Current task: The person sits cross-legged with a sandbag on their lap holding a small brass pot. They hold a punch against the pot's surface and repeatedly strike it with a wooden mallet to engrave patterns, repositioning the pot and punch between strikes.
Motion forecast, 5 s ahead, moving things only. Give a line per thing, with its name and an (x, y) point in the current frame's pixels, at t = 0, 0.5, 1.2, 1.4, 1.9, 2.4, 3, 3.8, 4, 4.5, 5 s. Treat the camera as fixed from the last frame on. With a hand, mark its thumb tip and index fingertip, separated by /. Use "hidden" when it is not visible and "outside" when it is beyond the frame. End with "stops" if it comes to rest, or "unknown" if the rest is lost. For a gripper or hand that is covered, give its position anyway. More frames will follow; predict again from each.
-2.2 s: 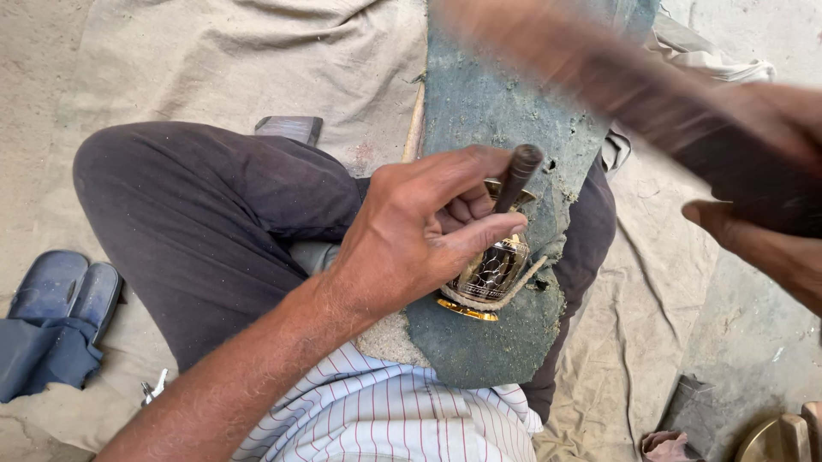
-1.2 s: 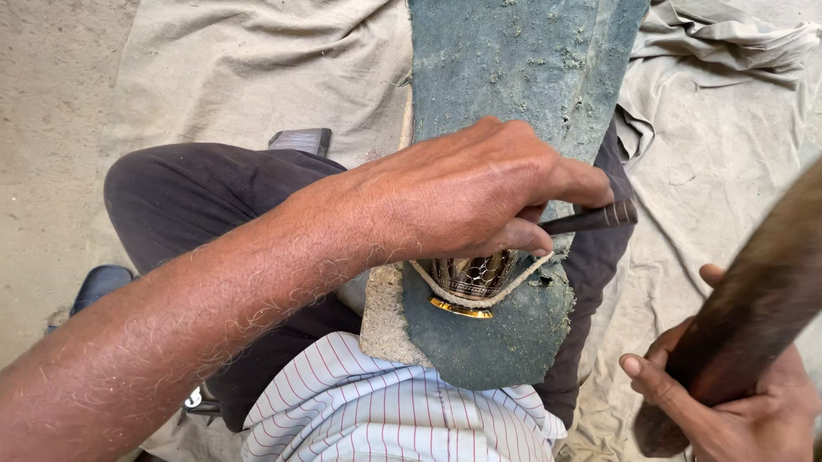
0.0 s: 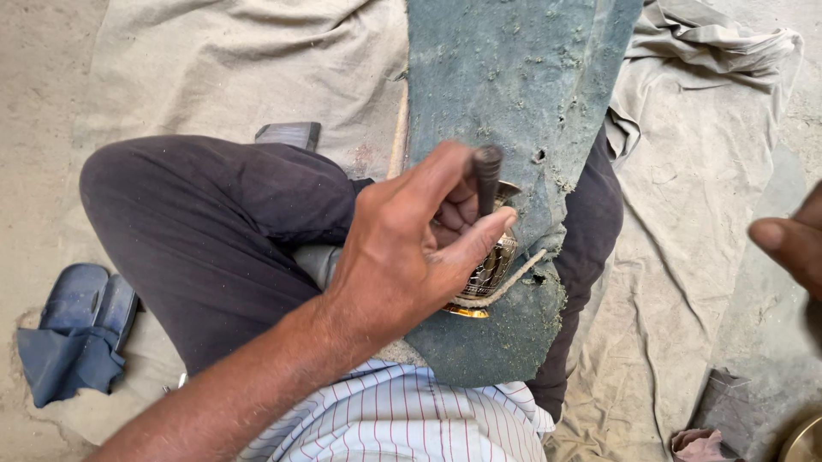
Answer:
dark metal punch: (487, 181) (496, 190) (595, 224) (605, 252) (594, 301) (519, 193) (570, 229) (544, 219) (526, 215) (485, 189) (500, 202)
flat wooden mallet: (724, 167) (748, 90) (782, 289) (734, 339) (727, 370) (658, 304) (808, 328) (723, 210) (718, 208) (772, 60) (783, 88)
left hand: (509, 220)/(484, 192) (514, 223)/(490, 187) (553, 250)/(570, 219) (556, 236)/(580, 233) (587, 273)/(596, 284) (505, 244)/(522, 174) (531, 259)/(571, 207) (522, 259)/(541, 203) (513, 252)/(524, 190) (492, 236)/(483, 175) (503, 245)/(491, 187)
right hand: (732, 246)/(760, 246) (713, 201)/(737, 177) (702, 311)/(744, 267) (666, 326)/(705, 318) (607, 331)/(639, 330) (630, 311)/(640, 279) (721, 313)/(749, 333) (753, 293)/(788, 311) (760, 288)/(789, 306) (754, 227)/(782, 238) (744, 215)/(766, 222)

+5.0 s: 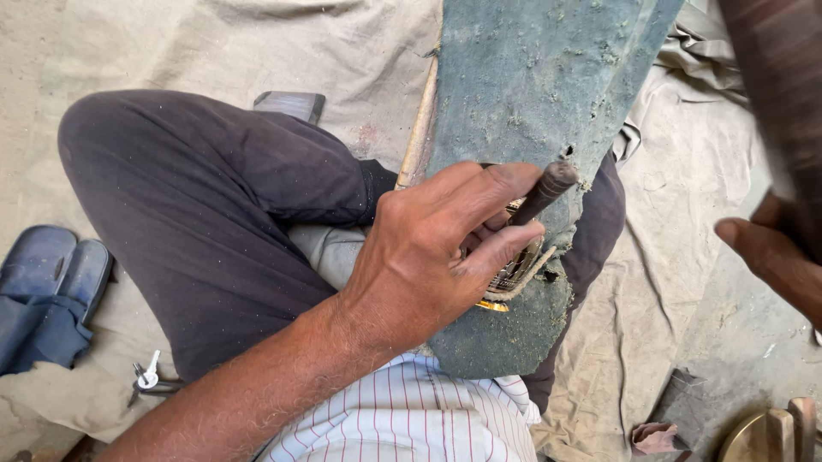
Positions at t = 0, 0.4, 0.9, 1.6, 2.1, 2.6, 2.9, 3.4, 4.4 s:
small engraved brass pot: (514, 267) (514, 267) (514, 267) (514, 267) (522, 259) (542, 260) (542, 260) (542, 260) (521, 251)
dark metal punch: (542, 195) (555, 220) (579, 250) (431, 252) (430, 253) (488, 233) (548, 182) (590, 192) (480, 172)
flat wooden mallet: (783, 109) (713, 147) (748, 274) (543, 415) (543, 415) (551, 348) (537, 330) (623, 332) (579, 263)
left hand: (539, 241)/(536, 179) (543, 258)/(555, 203) (546, 278)/(582, 236) (434, 285)/(436, 234) (437, 291)/(441, 244) (500, 285)/(500, 238) (548, 229)/(551, 182) (573, 235)/(580, 191) (488, 222)/(491, 170)
right hand: (732, 227)/(751, 236) (722, 262)/(742, 257) (709, 315)/(768, 280) (539, 362)/(556, 345) (485, 301)/(489, 288) (538, 353)/(576, 309) (512, 356)/(552, 313) (576, 362)/(590, 302) (531, 314)/(553, 246)

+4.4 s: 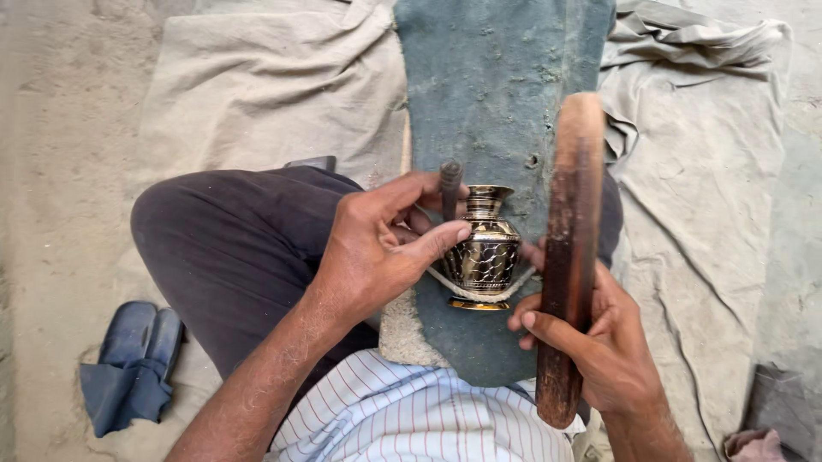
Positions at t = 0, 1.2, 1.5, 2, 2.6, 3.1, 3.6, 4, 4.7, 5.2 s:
small engraved brass pot: (483, 250) (533, 286) stops
dark metal punch: (450, 193) (589, 214) (588, 221) (583, 211) (567, 208) (558, 206) (547, 215) (537, 219) (499, 228) (501, 246)
flat wooden mallet: (569, 257) (665, 245) (658, 254) (698, 239) (695, 224) (643, 211) (646, 200) (624, 209) (609, 165) (613, 175)
left hand: (463, 233)/(460, 189) (563, 242)/(592, 200) (554, 249)/(579, 209) (559, 242)/(584, 200) (550, 242)/(568, 197) (541, 245)/(556, 192) (540, 249)/(546, 204) (530, 252)/(530, 210) (515, 248)/(500, 222) (520, 254)/(509, 245)
right hand: (534, 312)/(547, 246) (623, 311)/(639, 270) (635, 325)/(644, 275) (639, 302)/(656, 264) (642, 291)/(646, 263) (667, 267)/(664, 228) (668, 283)/(655, 250) (673, 270)/(673, 218) (688, 250)/(673, 192) (679, 263)/(684, 189)

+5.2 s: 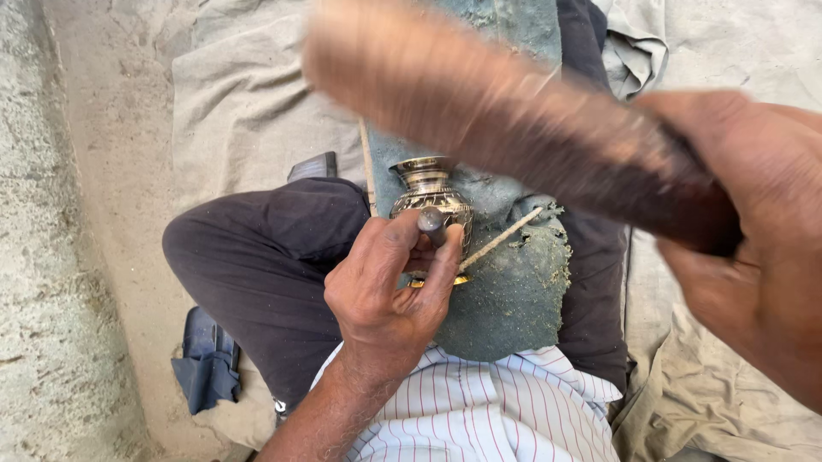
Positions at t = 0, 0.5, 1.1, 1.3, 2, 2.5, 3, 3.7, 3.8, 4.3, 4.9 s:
small engraved brass pot: (432, 212) (432, 212) (425, 230) (424, 229) (410, 231) (418, 232) (437, 225) (426, 230) (430, 228) (446, 222) (438, 226)
dark metal punch: (432, 226) (356, 242) (361, 214) (365, 216) (377, 207) (390, 241) (371, 231) (361, 237) (370, 226) (370, 228) (359, 230)
flat wooden mallet: (527, 128) (577, 162) (522, 206) (537, 202) (554, 204) (570, 212) (562, 203) (523, 220) (546, 211) stops
left hand: (457, 230)/(437, 224) (407, 235)/(386, 230) (386, 231)/(375, 198) (389, 235)/(381, 199) (394, 235)/(389, 203) (404, 270)/(399, 227) (397, 255)/(392, 222) (392, 255)/(382, 222) (395, 252)/(388, 220) (392, 250)/(387, 220) (384, 254)/(378, 220)
right hand: (639, 214)/(620, 126) (623, 248)/(626, 190) (504, 271)/(501, 214) (507, 270)/(508, 217) (504, 290)/(506, 227) (507, 297)/(518, 234) (512, 283)/(520, 222) (495, 291)/(506, 229) (498, 284)/(510, 221) (507, 279)/(517, 219) (508, 274)/(519, 217)

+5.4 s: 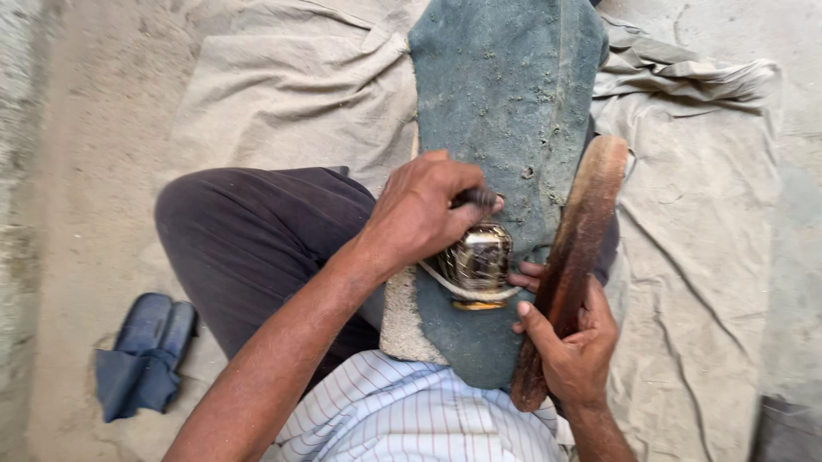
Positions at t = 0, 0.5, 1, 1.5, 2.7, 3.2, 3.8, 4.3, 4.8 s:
small engraved brass pot: (479, 252) (321, 105) (330, 116) (404, 116) (478, 233) stops
dark metal punch: (475, 198) (333, 104) (351, 90) (379, 67) (422, 254) (480, 340) (467, 240) (533, 237) (550, 252)
flat wooden mallet: (570, 269) (564, 271) (561, 272) (603, 325) hidden hidden (572, 309) (718, 350) (665, 283)
thin rope loop: (475, 295) (475, 295) (475, 295) (475, 295) (534, 289) (512, 318) (504, 277) (504, 277) hidden
left hand: (490, 209)/(471, 208) (319, 79)/(324, 79) (335, 112)/(338, 106) (377, 121)/(382, 114) (407, 267)/(411, 241) (486, 342)/(484, 314) (472, 268)/(479, 235) (518, 267)/(536, 218) (515, 266)/(551, 225)
right hand: (522, 303)/(549, 260) (519, 303)/(550, 259) (514, 303)/(544, 258) (585, 330)/(607, 297) (508, 276)/(512, 264) (528, 302)/(521, 283) (565, 369)/(595, 305) (629, 375)/(666, 337) (688, 346)/(710, 306)

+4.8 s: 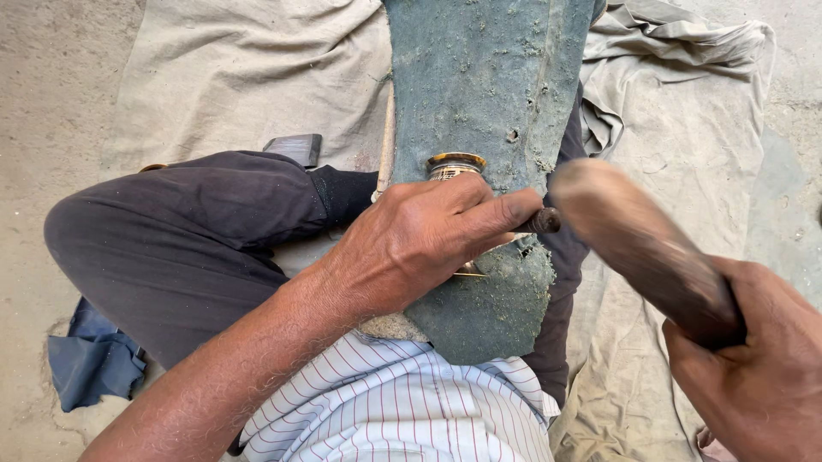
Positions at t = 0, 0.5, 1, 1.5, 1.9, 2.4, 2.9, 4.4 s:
dark metal punch: (537, 222) (539, 218) (542, 225) (548, 230) (549, 232) (547, 235) (551, 237) (506, 212)
flat wooden mallet: (652, 254) (729, 241) (672, 261) (734, 267) (744, 275) (703, 282) (722, 286) (682, 238)
left hand: (499, 238)/(539, 192) (504, 240)/(540, 191) (510, 243)/(544, 202) (507, 241)/(553, 205) (505, 228)/(565, 205) (510, 236)/(561, 213) (514, 247)/(568, 217) (492, 237)/(513, 182)
right hand: (674, 318)/(698, 276) (694, 306)/(723, 257) (693, 309)/(723, 262) (682, 308)/(714, 286) (684, 310)/(711, 289) (677, 309)/(705, 294) (683, 318)/(706, 304) (738, 294)/(760, 240)

